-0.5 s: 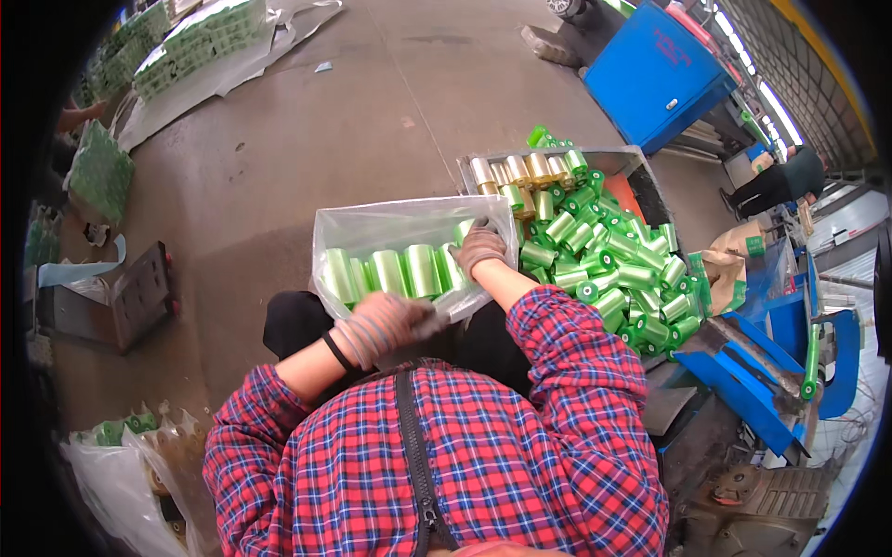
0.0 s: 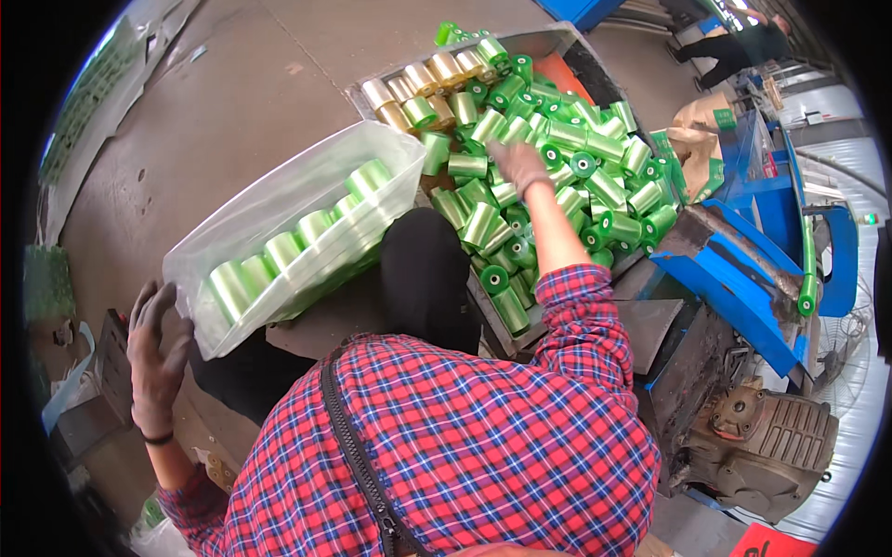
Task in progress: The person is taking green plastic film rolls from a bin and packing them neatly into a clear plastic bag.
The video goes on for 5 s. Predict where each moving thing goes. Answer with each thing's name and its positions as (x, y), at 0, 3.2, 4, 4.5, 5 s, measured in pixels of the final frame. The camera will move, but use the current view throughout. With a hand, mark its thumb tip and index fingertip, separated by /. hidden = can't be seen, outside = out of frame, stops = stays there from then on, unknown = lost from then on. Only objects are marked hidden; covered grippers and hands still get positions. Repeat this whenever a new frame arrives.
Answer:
left hand: (181, 330)/(168, 287) (194, 292)/(192, 265) (255, 304)/(233, 250) (316, 272)/(296, 207) (394, 228)/(372, 163)
right hand: (481, 144)/(495, 151) (542, 177)/(507, 165) (371, 161)/(387, 132) (399, 180)/(420, 160) (399, 188)/(402, 152)

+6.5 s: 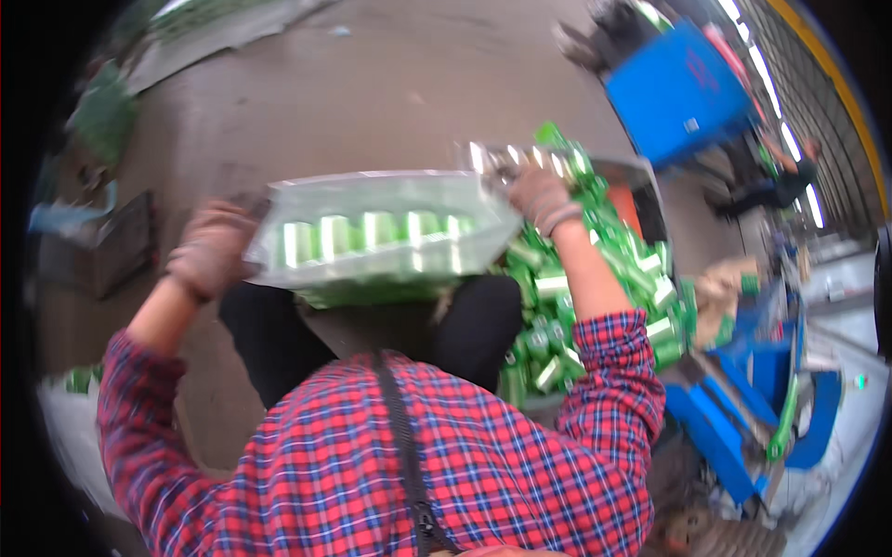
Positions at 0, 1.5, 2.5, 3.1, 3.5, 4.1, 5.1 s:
clear plastic bag: (383, 237) (385, 249) (376, 268) (376, 268) (376, 250) (330, 299) (376, 244)
green film roll: hidden hidden (581, 210) (425, 233) hidden hidden hidden
green film roll: hidden hidden hidden (554, 288) (421, 230) (355, 240) (355, 240)
left hand: (245, 269)/(247, 232) (271, 247)/(257, 204) (576, 234)/(582, 178) (450, 236)/(391, 211) (415, 321)/(404, 316) (194, 268)/(187, 258) (384, 327)/(382, 319)
right hand: (511, 191)/(516, 181) (297, 232)/(331, 222) (599, 237)/(587, 195) (556, 285)/(557, 282) (432, 241)/(427, 208) (519, 228)/(535, 232) (524, 226)/(481, 220)

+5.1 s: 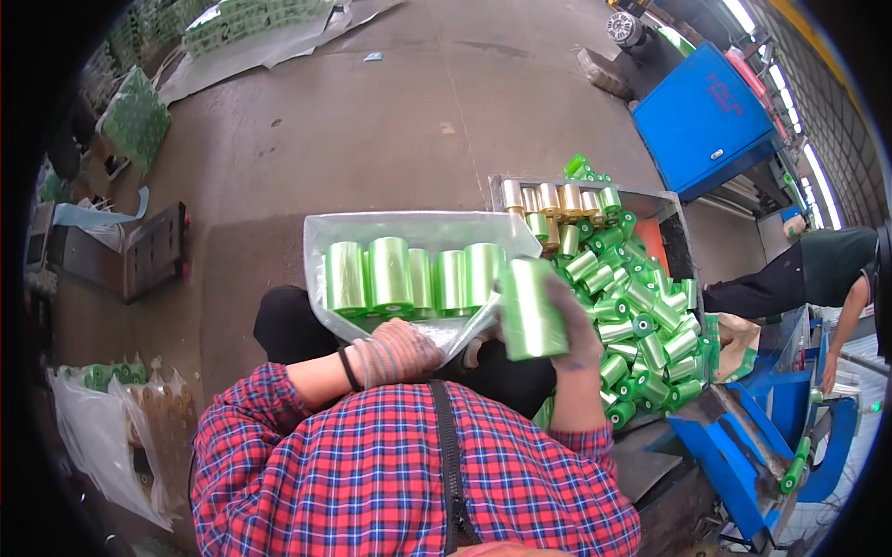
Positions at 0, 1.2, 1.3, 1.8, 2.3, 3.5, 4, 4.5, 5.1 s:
clear plastic bag: (414, 278) (417, 278) (414, 273) (417, 278) (426, 291) (387, 277) (399, 275) (389, 264) (432, 254)
green film roll: (530, 309) (446, 272) (446, 272) hidden hidden hidden hidden hidden hidden
green film roll: hidden hidden hidden hidden hidden hidden (562, 321) (490, 282) (362, 240)
left hand: (421, 362)/(419, 355) (348, 273)/(337, 281) (338, 273)/(339, 281) (262, 229)/(263, 230) (428, 273)/(435, 275) (453, 300)/(456, 265) (475, 310)/(474, 273) (476, 328)/(502, 294) (316, 238)/(321, 226)
right hand: (562, 276)/(520, 266) (500, 281)/(502, 267) (493, 271)/(500, 260) (580, 245)/(583, 233) (552, 287)/(553, 260) (561, 274)/(570, 261) (555, 327)/(545, 333) (481, 345)/(507, 244) (359, 266)/(376, 225)

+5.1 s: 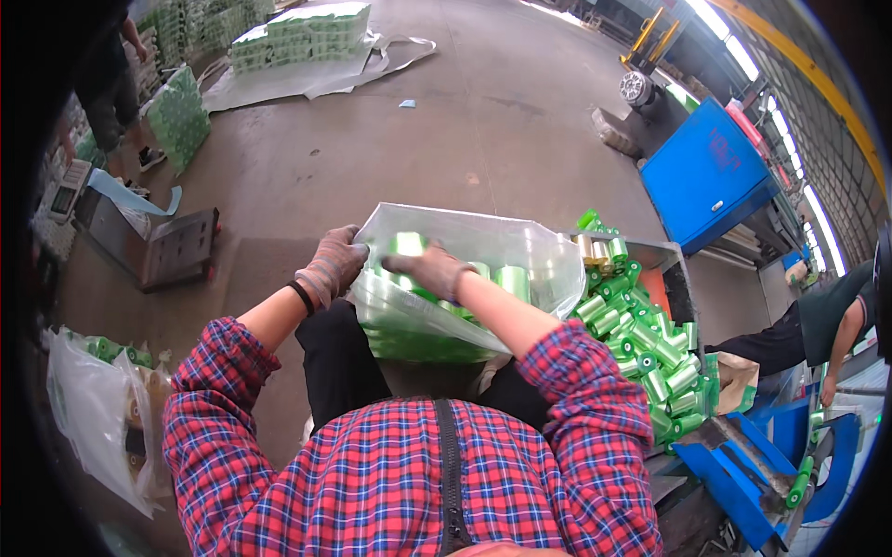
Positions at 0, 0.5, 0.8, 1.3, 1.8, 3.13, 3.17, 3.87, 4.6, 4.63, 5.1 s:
clear plastic bag: (460, 281) (428, 298) (408, 308) (444, 294) (460, 282) stops
green film roll: (407, 256) (388, 265) (388, 265) (388, 265) (388, 265) hidden hidden hidden hidden hidden hidden
green film roll: hidden (551, 343) (528, 358) (627, 298) (535, 271) (525, 285) (525, 285) (525, 285) hidden hidden hidden
green film roll: hidden hidden hidden hidden hidden (599, 374) (586, 367) (603, 371) (521, 233) (495, 235) (470, 284)
green film roll: hidden hidden hidden hidden hidden hidden hidden hidden (609, 385) (618, 382) (524, 275)
left hand: (365, 249)/(369, 241) (372, 247)/(374, 237) (358, 252)/(360, 242) (378, 247)/(379, 234) (371, 233)/(375, 222) (577, 379)/(585, 335) (585, 380)/(594, 332) (595, 404)/(604, 342) (519, 286)/(514, 220) (493, 288)/(484, 229) (494, 311)/(470, 302)
right hand: (399, 281)/(414, 250) (584, 253)/(586, 253) (521, 352)/(536, 354) (648, 311)/(618, 282) (519, 272)/(559, 259) (594, 396)/(588, 383) (580, 391)/(575, 374) (633, 357)/(649, 343) (618, 390)/(595, 379) (629, 392)/(607, 377) (530, 282)/(524, 261)

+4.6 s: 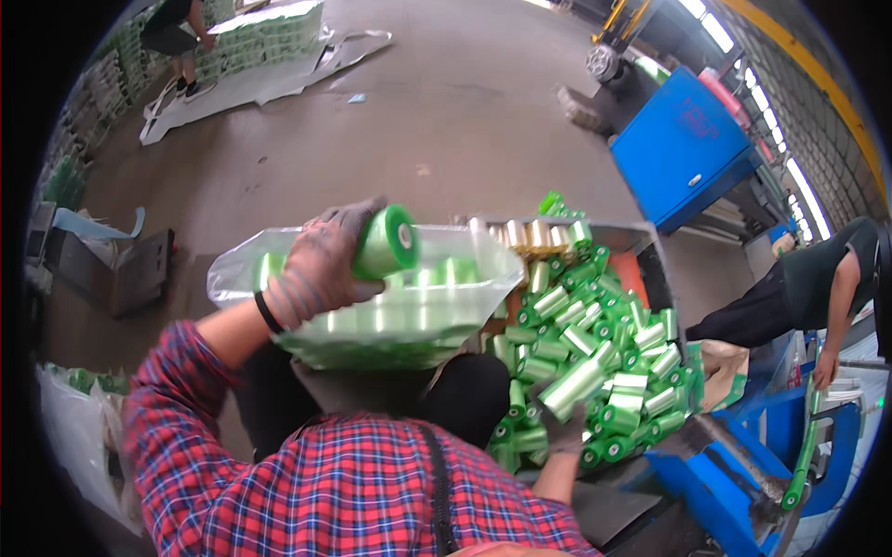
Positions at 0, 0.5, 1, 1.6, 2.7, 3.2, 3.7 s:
clear plastic bag: (369, 295) (369, 295) (371, 292) (360, 297) (347, 285) (360, 276) (368, 252)
green film roll: (383, 242) (376, 296) hidden hidden hidden hidden hidden
green film roll: (573, 387) (405, 290) (310, 284) (310, 284) (310, 284) hidden hidden
green film roll: hidden hidden hidden (540, 380) (347, 274) hidden hidden
left hand: (384, 305)/(372, 236) (402, 325)/(382, 315) (274, 354)/(292, 333) (356, 359)/(348, 332) (205, 272)/(208, 271) (212, 231)/(221, 236) (252, 213)/(270, 235)
right hand: (587, 398)/(564, 379) (416, 297)/(421, 268) (552, 287)/(553, 289) (550, 396)/(534, 392) (598, 214)/(595, 182) (551, 218)/(555, 204) (510, 227)/(504, 225)

